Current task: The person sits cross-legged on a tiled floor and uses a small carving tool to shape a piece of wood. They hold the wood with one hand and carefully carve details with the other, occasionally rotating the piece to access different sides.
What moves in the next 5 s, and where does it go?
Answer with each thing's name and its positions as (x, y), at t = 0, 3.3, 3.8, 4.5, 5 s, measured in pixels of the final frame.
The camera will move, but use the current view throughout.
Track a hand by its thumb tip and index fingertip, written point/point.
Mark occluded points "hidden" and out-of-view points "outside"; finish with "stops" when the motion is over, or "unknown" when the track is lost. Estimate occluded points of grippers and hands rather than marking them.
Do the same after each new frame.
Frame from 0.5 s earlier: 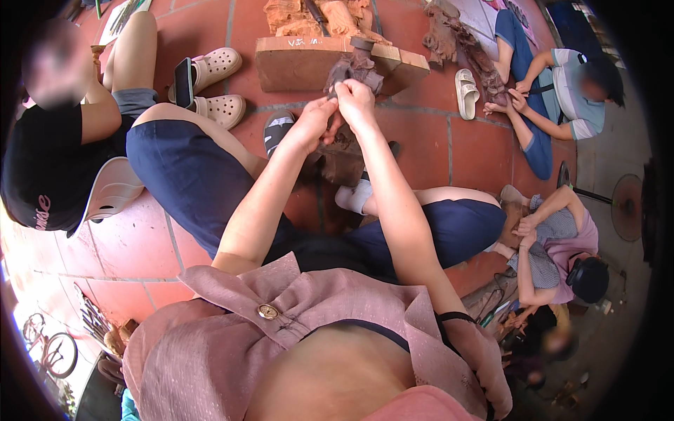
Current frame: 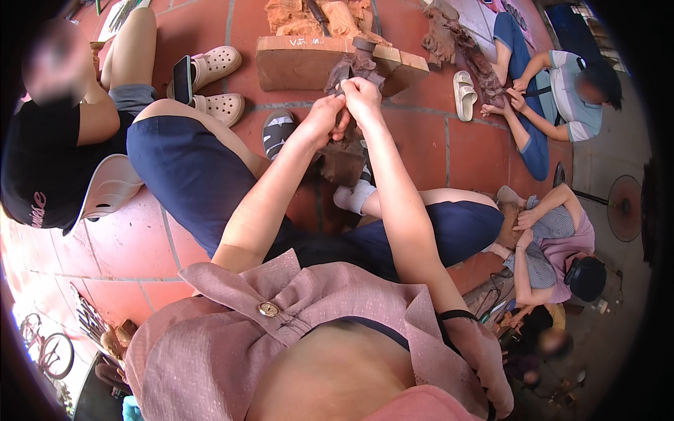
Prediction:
flat metal carving blade: (341, 91) (330, 116) (337, 114) (333, 83) (329, 95)
left hand: (341, 97)/(345, 111) (337, 127)/(339, 124) (336, 122)/(341, 120) (334, 98)/(339, 104) (326, 106)/(332, 110)
right hand: (343, 83)/(342, 90) (538, 390)/(532, 398) (344, 116)/(335, 113) (334, 91)/(331, 99) (327, 97)/(326, 105)

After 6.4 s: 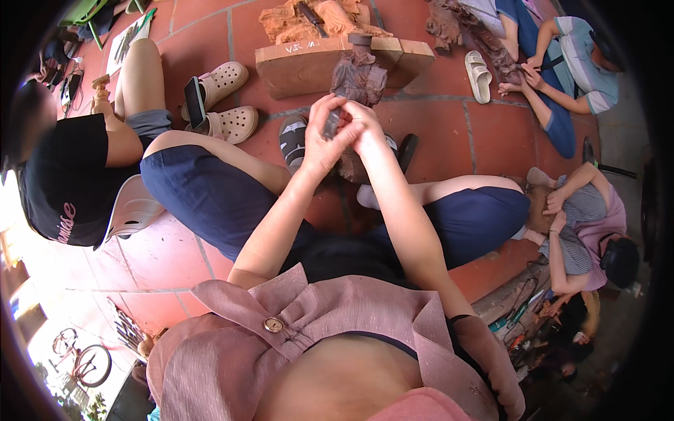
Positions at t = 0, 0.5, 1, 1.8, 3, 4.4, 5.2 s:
flat metal carving blade: (337, 118) (315, 106) (316, 91) (316, 93) (324, 117) (323, 113) (346, 96)
left hand: (355, 124)/(339, 97) (319, 98)/(324, 95) (320, 88)/(325, 84) (322, 90)/(326, 87) (331, 113)/(332, 110) (330, 110)/(335, 109) (348, 81)/(350, 89)
right hand: (344, 100)/(338, 103) (328, 88)/(325, 94) (330, 78)/(327, 84) (331, 87)/(316, 86) (333, 105)/(326, 108) (338, 100)/(336, 112) (369, 95)/(364, 89)

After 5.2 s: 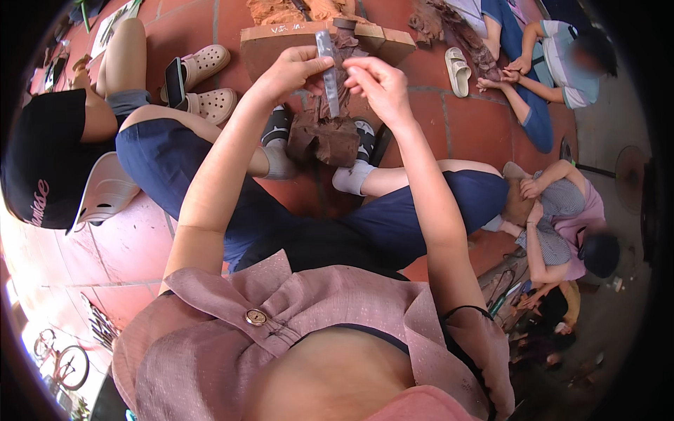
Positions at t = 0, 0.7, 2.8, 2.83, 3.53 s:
flat metal carving blade: (329, 74) (346, 74) (348, 53) (347, 58) (338, 57)
left hand: (332, 60)/(333, 69) (351, 81)/(344, 68) (352, 49)/(348, 42) (351, 53)/(344, 49) (337, 54)/(329, 56)
right hand: (351, 73)/(348, 68) (340, 91)/(336, 84) (336, 70)/(343, 58) (335, 76)/(342, 64) (330, 79)/(336, 69)

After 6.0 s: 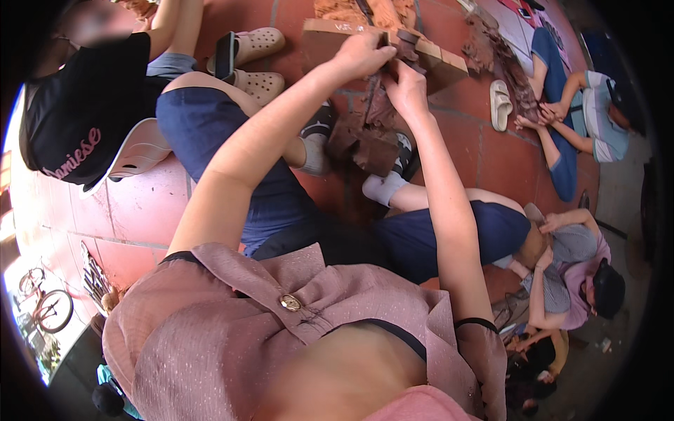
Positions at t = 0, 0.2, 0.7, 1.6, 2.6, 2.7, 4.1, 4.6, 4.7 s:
flat metal carving blade: (388, 58) (375, 90) (384, 63) (393, 50) (427, 120) (426, 120) (408, 112) (430, 98) (408, 106)
left hand: (393, 53)/(381, 51) (375, 82)/(369, 82) (383, 52)/(377, 50) (396, 49)/(390, 38) (355, 108)/(348, 103) stops
right hand: (384, 74)/(386, 67) (368, 106)/(371, 100) (377, 71)/(381, 66) (394, 61)/(400, 58) (412, 115)/(417, 114) (409, 116)/(415, 115) (389, 122)/(394, 119) (407, 103)/(414, 102) (391, 120)/(398, 115)

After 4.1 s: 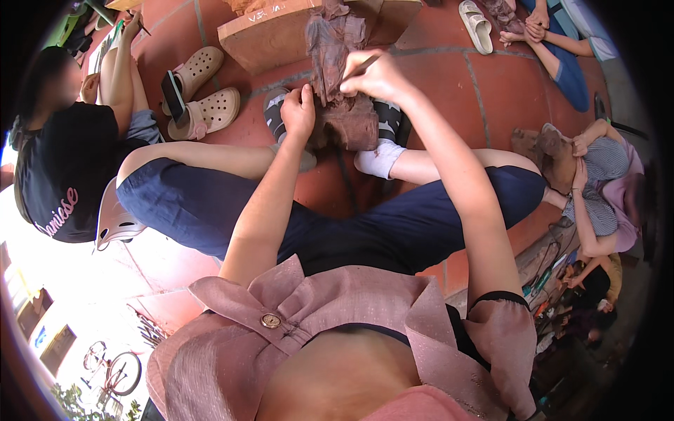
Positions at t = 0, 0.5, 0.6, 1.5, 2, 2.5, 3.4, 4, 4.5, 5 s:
flat metal carving blade: (360, 67) (376, 43) (357, 62) (379, 48) (375, 52) (357, 65) (334, 51) (378, 21) (386, 49) (388, 43)
right hand: (345, 86)/(348, 81) (355, 59)/(361, 55) (346, 83)/(351, 76) (357, 64)/(367, 60) (354, 70)/(364, 66) (337, 80)/(344, 80) (328, 74)/(331, 67) (352, 35)/(361, 37) (368, 59)/(369, 58) (368, 53)/(369, 54)

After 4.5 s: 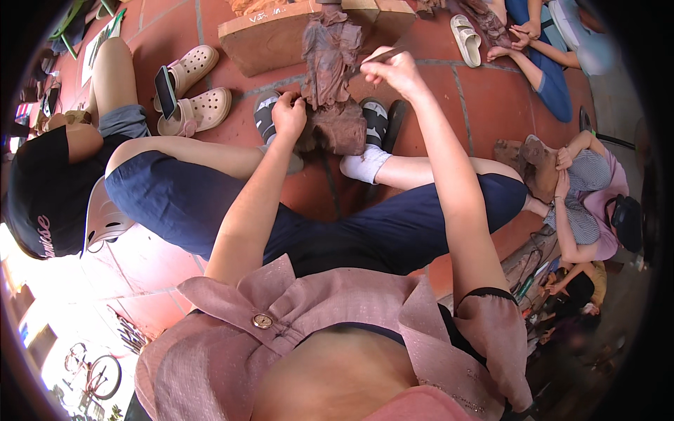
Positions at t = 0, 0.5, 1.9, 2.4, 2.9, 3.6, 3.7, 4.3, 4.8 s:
dark carved wooden statue: (332, 76) (332, 76) (328, 76) (328, 75) (329, 67) (315, 72) stops
flat metal carving blade: (381, 57) (384, 52) (372, 82) (399, 62) (366, 45) (348, 36) (342, 37) (351, 34) (344, 41)
left hand: (300, 98)/(298, 95) (298, 99)/(296, 96) (309, 113)/(298, 93) (308, 105)/(292, 89) (351, 89)/(296, 59) (328, 84)/(294, 54) (327, 84)/(301, 54) (312, 69)/(297, 57) (323, 101)/(289, 71)
right hand: (362, 66)/(364, 66) (364, 60)/(364, 61) (366, 83)/(363, 89) (390, 56)/(380, 60) (355, 43)/(350, 51) (325, 51)/(337, 58) (320, 54)/(333, 57) (333, 32)/(321, 49) (329, 38)/(312, 51)

